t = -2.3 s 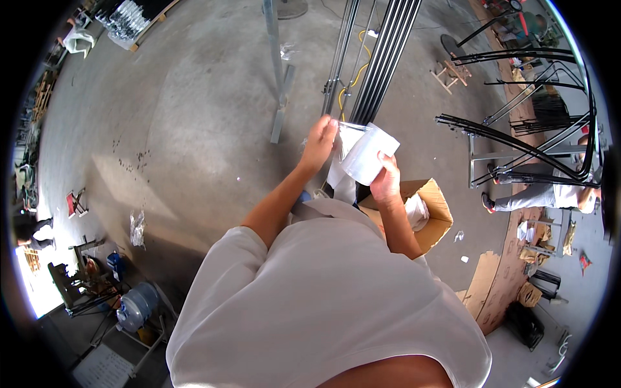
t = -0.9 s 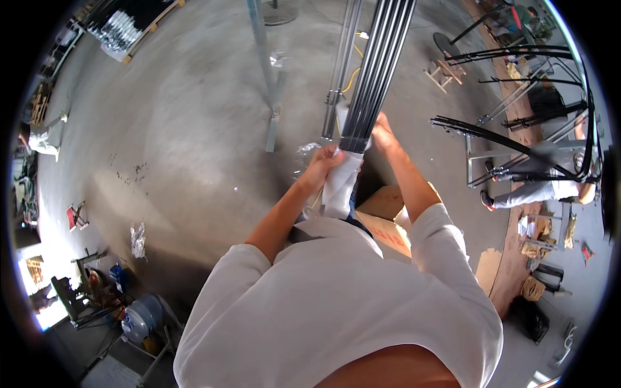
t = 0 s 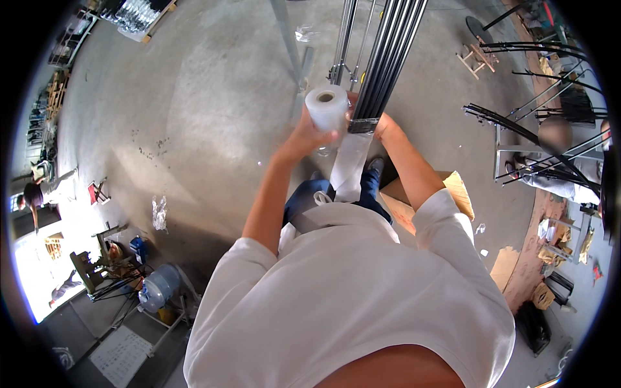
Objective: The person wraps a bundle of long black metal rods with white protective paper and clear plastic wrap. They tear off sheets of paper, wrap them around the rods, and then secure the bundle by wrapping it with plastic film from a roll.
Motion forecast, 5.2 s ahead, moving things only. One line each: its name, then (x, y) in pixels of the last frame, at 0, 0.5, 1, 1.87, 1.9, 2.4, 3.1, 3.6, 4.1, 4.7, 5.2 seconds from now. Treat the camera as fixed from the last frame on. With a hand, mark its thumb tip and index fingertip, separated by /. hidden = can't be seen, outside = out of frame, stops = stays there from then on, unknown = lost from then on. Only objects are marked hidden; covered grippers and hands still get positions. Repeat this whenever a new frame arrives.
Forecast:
roll of clear plastic film: (327, 109) (319, 111) (348, 179) (418, 183) (422, 183) (425, 176) (396, 138) (334, 130) (338, 131) (317, 135) (336, 158)
black rod bundle with paper-wrapped end: (384, 66) (380, 68) (376, 66) (431, 88) (431, 88) (405, 82) (388, 84) (374, 88) (383, 86) (383, 78) (378, 79)
left hand: (336, 128)/(329, 100) (343, 128)/(324, 100) (358, 206)/(337, 160) (401, 201)/(406, 163) (399, 197)/(409, 163) (401, 149)/(405, 146) (385, 148)/(388, 143) (334, 143)/(319, 120) (342, 150)/(344, 126) (316, 155)/(329, 119) (329, 184)/(345, 141)
right hand: (342, 113)/(331, 95) (351, 125)/(343, 110) (344, 118)/(337, 113) (410, 193)/(426, 172) (415, 194)/(429, 172) (446, 176)/(429, 161) (386, 144)/(391, 129) (352, 131)/(343, 131) (379, 133)/(363, 128) (361, 145)/(353, 134) (353, 139)/(348, 130)

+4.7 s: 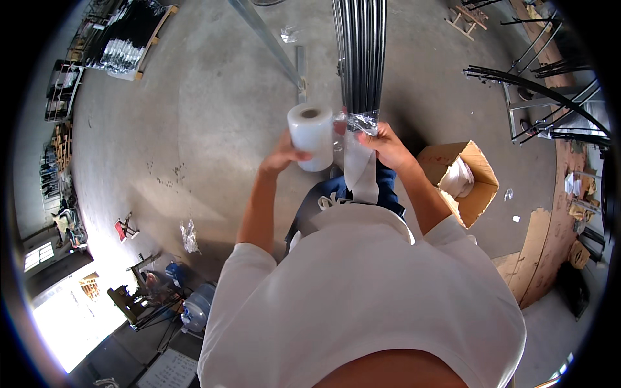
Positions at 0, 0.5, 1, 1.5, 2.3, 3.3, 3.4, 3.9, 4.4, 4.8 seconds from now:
roll of clear plastic film: (311, 137) (334, 157) (371, 186) (319, 168) (335, 65) outside outside outside (302, 9) (442, 57)
black rod bundle with paper-wrapped end: (362, 63) (358, 66) (352, 60) outside outside outside outside (227, 23) outside outside
left hand: (313, 158)/(321, 118) (330, 186)/(340, 137) (351, 226)/(380, 176) (320, 192)/(328, 146) (345, 100)/(322, 37) outside outside (188, 9)/outside (289, 29)/outside (430, 71)/(452, 19)
right hand: (358, 138)/(348, 127) (349, 133)/(342, 124) (378, 98)/(337, 128) (340, 92)/(335, 74) outside unknown

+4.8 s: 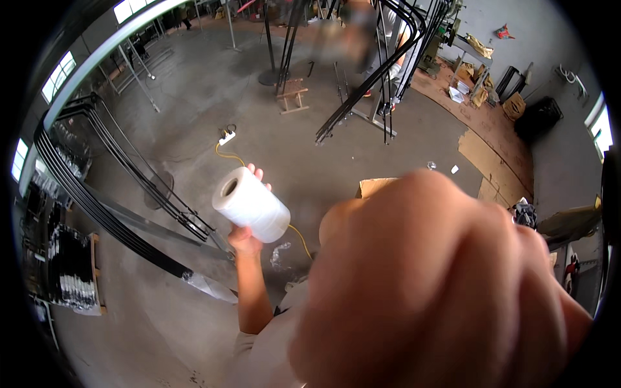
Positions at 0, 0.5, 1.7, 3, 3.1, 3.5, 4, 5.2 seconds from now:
roll of clear plastic film: (251, 205) (293, 153) (380, 40) (306, 72) (306, 74) (307, 81) (277, 97) (203, 165)
bundle of bent black metal rods: (378, 76) (378, 76) (345, 9) (288, 24) (286, 23) (282, 33) (302, 40) (170, 105)
bent black metal rod: hidden hidden hidden (349, 50) (356, 52) (356, 84) stops
left hand: (248, 225)/(241, 170) (290, 169)/(290, 128) (384, 55)/(359, 23) (307, 101)/(305, 54) (308, 104)/(311, 56) (305, 118)/(312, 57) (266, 114)/(263, 91) (200, 186)/(194, 156)
right hand: (304, 375)/outside (408, 60)/(416, 63) outside outside/(363, 8) outside/(371, 5) (351, 70)/(328, 39) (295, 70)/(305, 76) (137, 80)/(147, 82)

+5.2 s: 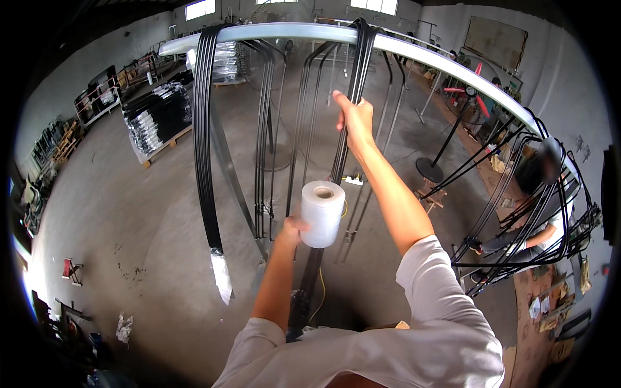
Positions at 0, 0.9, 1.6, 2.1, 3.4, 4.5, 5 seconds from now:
roll of clear plastic film: (321, 213) (311, 227) (293, 249) (298, 266) (305, 282) (289, 276) (284, 275)
bundle of bent black metal rods: (344, 141) (332, 155) (317, 199) (314, 212) (327, 252) (320, 259) (313, 261)
left hand: (303, 227)/(323, 198) (294, 237)/(304, 214) (282, 258)/(294, 238) (284, 276)/(299, 256) (290, 290)/(309, 268) (275, 278)/(295, 266) (270, 278)/(288, 266)
right hand: (336, 94)/(343, 105) (330, 137)/(327, 142) (310, 214)/(307, 213) (314, 247)/(317, 245) (325, 276)/(320, 279) (322, 277)/(318, 268) (305, 285)/(304, 279)

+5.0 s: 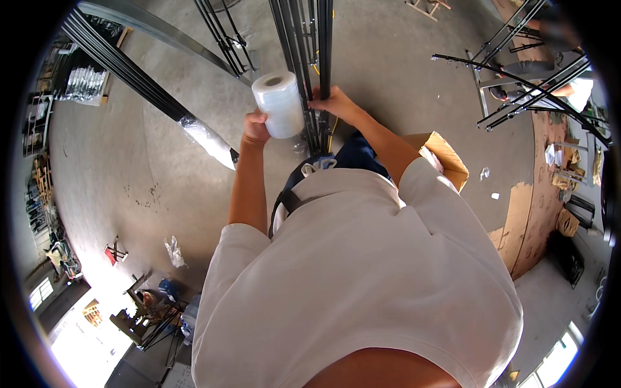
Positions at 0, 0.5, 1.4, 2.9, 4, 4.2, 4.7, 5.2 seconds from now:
roll of clear plastic film: (278, 105) (283, 108) (277, 27) hidden hidden hidden hidden hidden
bundle of bent black metal rods: (310, 73) (321, 68) outside outside (281, 55) stops
left hand: (261, 117)/(280, 91) (264, 121)/(288, 94) (291, 67)/outside unknown
right hand: (310, 107)/(308, 100) (325, 108)/(325, 107) (320, 84)/outside unknown

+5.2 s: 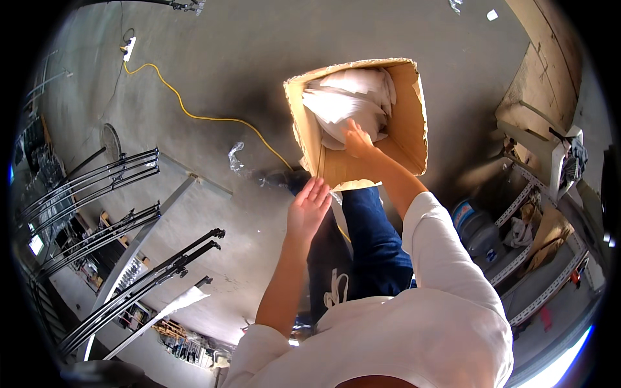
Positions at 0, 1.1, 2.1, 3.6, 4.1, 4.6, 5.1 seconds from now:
bundle of bent black metal rods: (141, 289) (141, 289) (118, 271) (110, 277) (116, 264) (123, 269) (129, 285)
sheet of white protective paper: (347, 109) (319, 231) (218, 265) (206, 258) (225, 245) (228, 253) (223, 263)
left hand: (307, 188)/(314, 178) (325, 285)/(321, 190) (183, 248)/(177, 241) (182, 251)/(186, 245) (185, 243)/(183, 237) (195, 247)/(188, 235) (190, 266)/(189, 252)
right hand: (348, 143)/(342, 135) (551, 278)/(502, 273) (207, 258)/(207, 255) (200, 248)/(196, 248) (217, 237)/(217, 234) (226, 248)/(224, 243) (223, 256)/(219, 253)

